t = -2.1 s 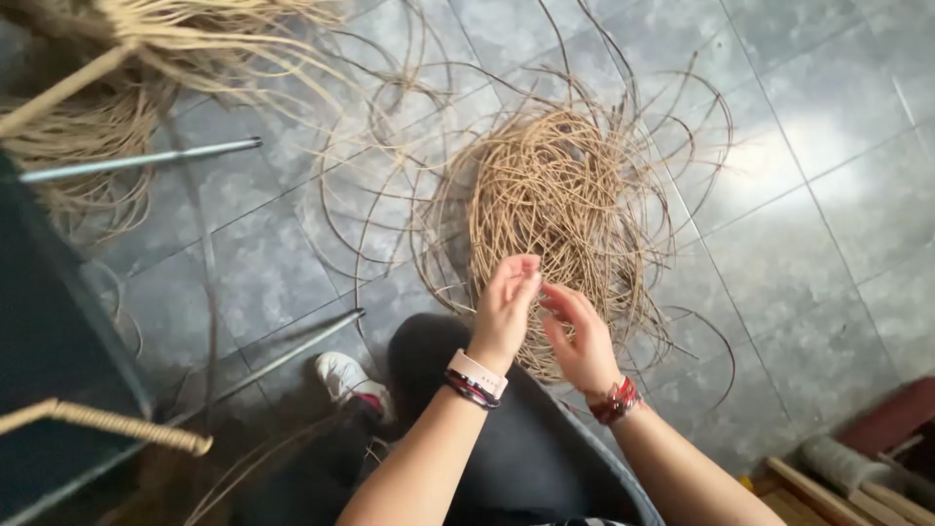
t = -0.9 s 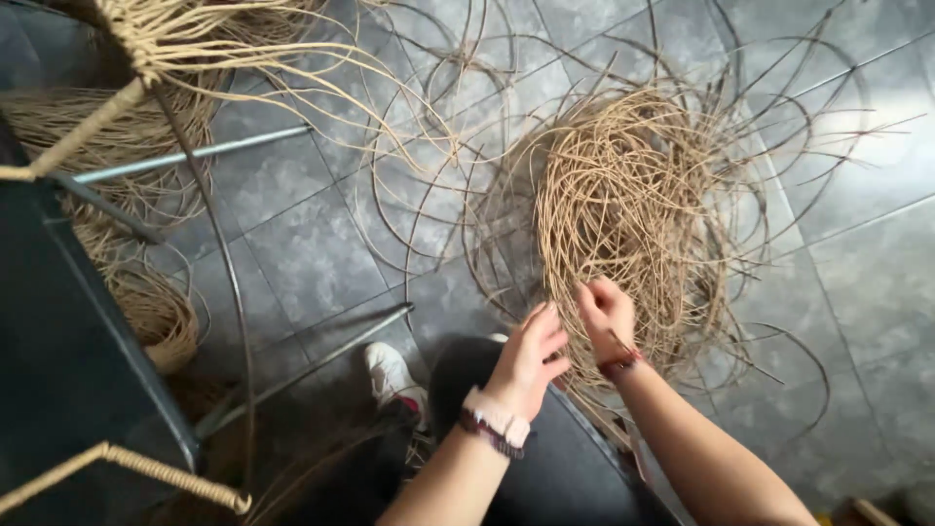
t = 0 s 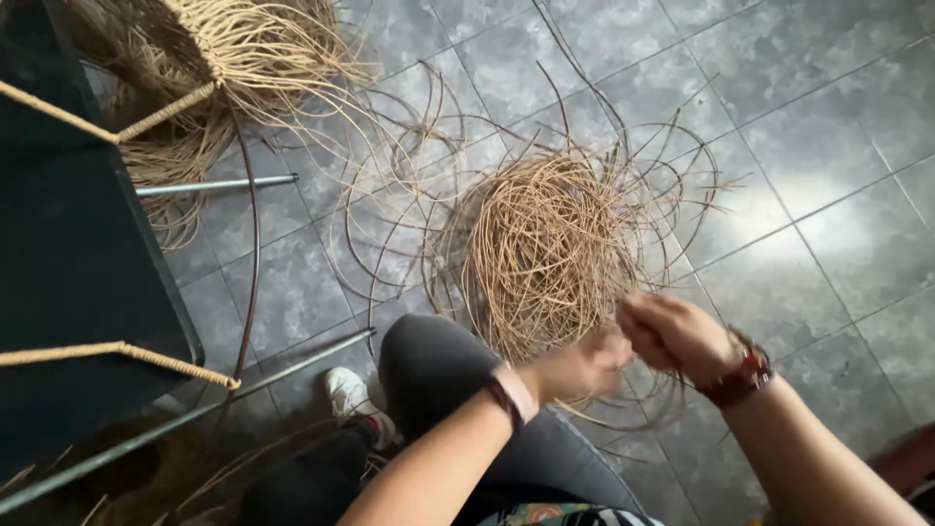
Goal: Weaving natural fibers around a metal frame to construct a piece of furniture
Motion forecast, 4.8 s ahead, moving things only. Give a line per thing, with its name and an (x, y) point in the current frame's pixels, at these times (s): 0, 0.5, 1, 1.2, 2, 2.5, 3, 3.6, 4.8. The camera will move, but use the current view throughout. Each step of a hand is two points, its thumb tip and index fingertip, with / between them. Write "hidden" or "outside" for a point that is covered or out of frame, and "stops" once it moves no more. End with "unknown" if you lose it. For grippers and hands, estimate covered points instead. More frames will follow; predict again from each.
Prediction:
long tan fiber strand: (625, 321) (633, 310) (565, 282) (606, 278) (566, 317) (569, 317) (544, 326) (565, 350) (380, 494)
left hand: (622, 366)/(632, 357) (645, 392)/(640, 393) (581, 286)/(601, 305) (612, 354)/(630, 370) (492, 245)/(512, 225) (565, 310)/(586, 294) (503, 285)/(543, 273) (545, 356)/(527, 359) outside/(321, 465)
right hand: (630, 298)/(632, 328) (607, 286)/(584, 285) (610, 379)/(583, 364) (600, 280)/(568, 286) (615, 330)/(593, 344) (572, 330)/(559, 355) (570, 353)/(550, 361) (580, 350)/(577, 359) (417, 470)/(409, 454)

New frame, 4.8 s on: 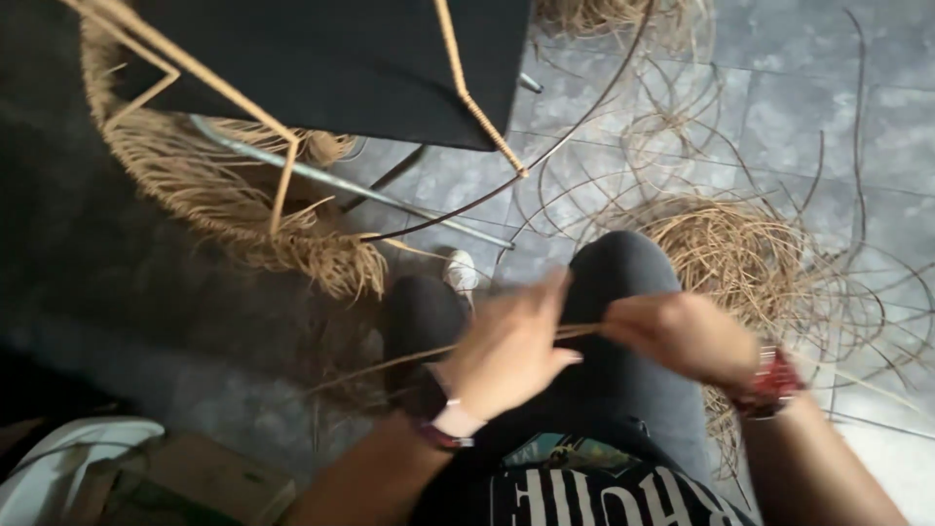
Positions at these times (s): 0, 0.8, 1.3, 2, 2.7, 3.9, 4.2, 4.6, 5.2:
long tan fiber strand: (579, 330) (497, 307) (506, 283) (477, 254) (483, 229) (466, 238) (473, 256) (491, 249) (496, 256)
left hand: (575, 356)/(564, 274) (448, 338)/(434, 338) (471, 304)/(463, 304) (429, 268)/(405, 235) (496, 260)/(490, 281) (492, 274)/(480, 287) (496, 284)/(505, 295) (528, 301)/(535, 304) (558, 328)/(553, 351)
right hand: (614, 337)/(607, 323) (563, 301)/(569, 301) (549, 276)/(546, 280) (521, 248)/(517, 244) (487, 254)/(492, 205) (476, 251)/(477, 245) (468, 252)/(472, 247) (487, 235)/(488, 235) (502, 227)/(499, 230)

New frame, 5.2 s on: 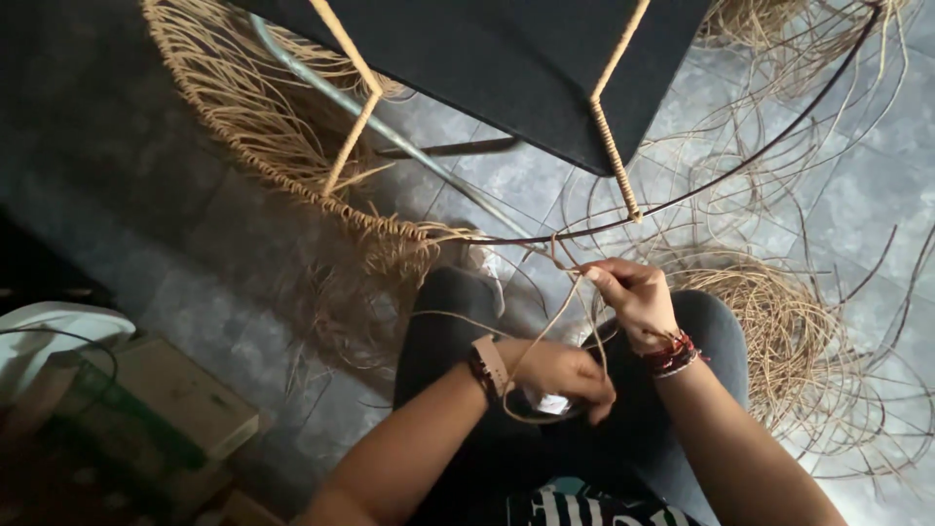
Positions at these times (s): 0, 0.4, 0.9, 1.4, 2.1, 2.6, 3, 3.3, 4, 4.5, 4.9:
long tan fiber strand: (570, 297) (551, 304) (536, 291) (518, 281) (515, 281) (523, 268) (519, 281) (500, 267) (537, 278) (536, 269) (528, 269)
left hand: (618, 397)/(605, 419) (603, 302)/(594, 288) (594, 343)/(579, 375) (574, 351)/(560, 381) (557, 302)/(547, 339) (535, 364)/(533, 394) (403, 335)/(394, 295) (521, 270)/(524, 263) (481, 168)/(486, 211) (466, 162)/(475, 200) (464, 169)/(474, 213)
right hand: (586, 267)/(581, 268) (581, 278)/(575, 279) (583, 281)/(569, 280) (570, 285)/(556, 286) (560, 287)/(548, 291) (568, 282)/(550, 284) (552, 294)/(535, 302) (534, 294)/(520, 299) (547, 301)/(540, 307) (557, 319)/(548, 327) (542, 352)/(546, 378)

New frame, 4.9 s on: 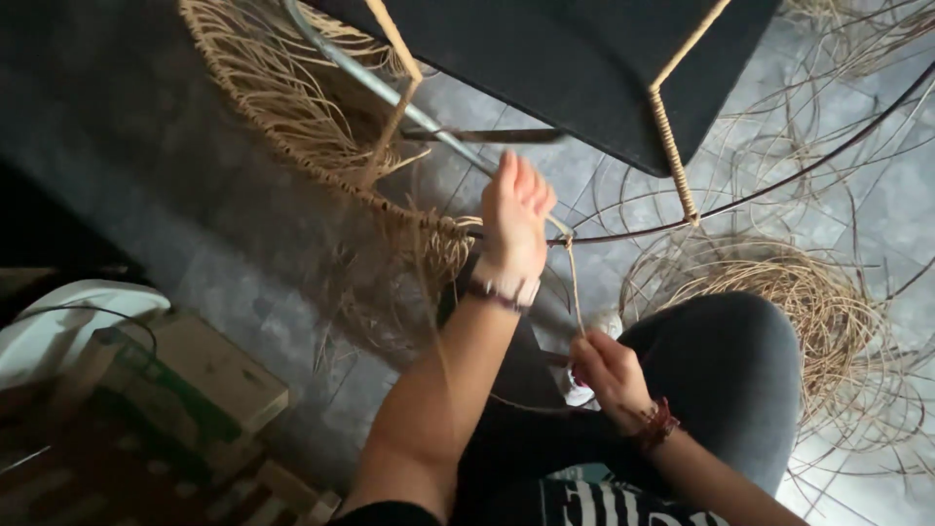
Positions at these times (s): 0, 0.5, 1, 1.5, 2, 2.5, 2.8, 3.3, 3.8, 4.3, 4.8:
long tan fiber strand: (570, 256) (562, 261) (530, 259) (475, 232) hidden hidden hidden hidden hidden hidden hidden
long tan fiber strand: hidden hidden hidden hidden hidden hidden hidden (700, 344) (889, 426) outside (876, 510)
left hand: (508, 149)/(517, 197) (529, 258)/(524, 303) (501, 290)/(516, 335) (467, 315)/(467, 309) (752, 390)/(767, 384) (874, 370)/(868, 366) (858, 340)/(860, 349) (842, 345)/(841, 360) (885, 401)/(871, 444) outside outside
right hand: (578, 340)/(581, 367) (594, 266)/(599, 233) (544, 241)/(551, 236) (502, 247)/(497, 230) (747, 359)/(749, 322) (860, 401)/(853, 382) (740, 373)/(739, 377) (707, 343)/(701, 346) (887, 440)/(867, 438) outside outside

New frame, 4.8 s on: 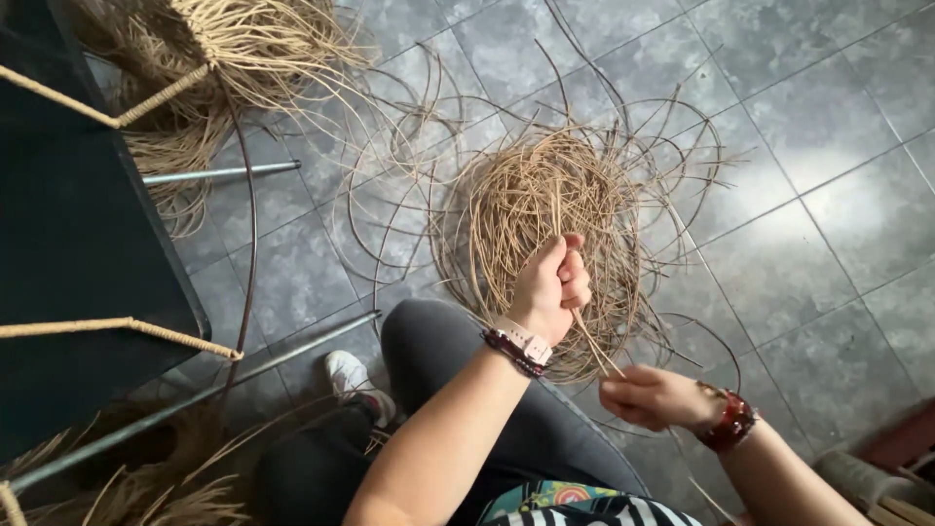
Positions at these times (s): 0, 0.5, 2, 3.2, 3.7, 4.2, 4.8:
long tan fiber strand: (581, 324) (600, 286) (590, 260) (569, 320) (507, 331) (400, 423) (326, 486)
left hand: (560, 236)/(580, 237) (590, 302)/(603, 308) (573, 282)/(602, 280) (540, 310)/(520, 335) (419, 370)/(404, 379) (329, 501)/outside outside
right hand: (602, 388)/(610, 413) (615, 301)/(609, 339) (596, 264)/(577, 301) (588, 340)/(610, 368) (630, 310)/(644, 322) (493, 364)/(516, 363) (384, 433)/(399, 417)

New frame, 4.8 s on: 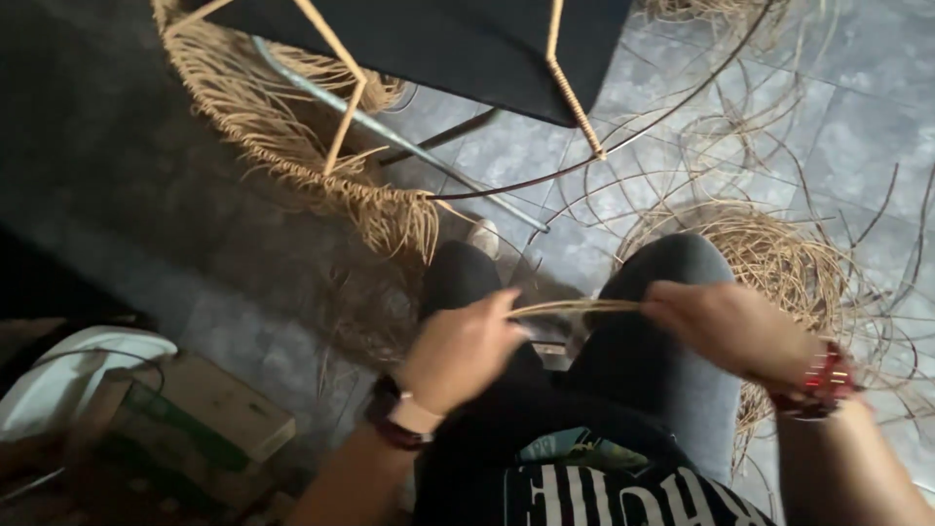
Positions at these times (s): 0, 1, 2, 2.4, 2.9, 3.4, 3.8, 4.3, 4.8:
long tan fiber strand: (574, 305) (545, 285) (531, 206) (550, 221) (539, 204) (537, 234) (535, 228) (515, 230) (514, 241)
left hand: (526, 333)/(518, 292) (509, 301)/(495, 308) (530, 216)/(525, 221) (549, 220)/(546, 230) (545, 222)/(537, 219) (552, 265)/(553, 267) (542, 238)/(547, 254) (571, 288)/(557, 311) (563, 279)/(561, 296)
right hand: (650, 317)/(662, 318) (599, 292)/(592, 292) (536, 204)/(542, 157) (552, 249)/(550, 244) (550, 220)/(543, 224) (537, 223)/(537, 220) (537, 216)/(532, 220) (546, 218)/(540, 224) (540, 220)/(537, 227)

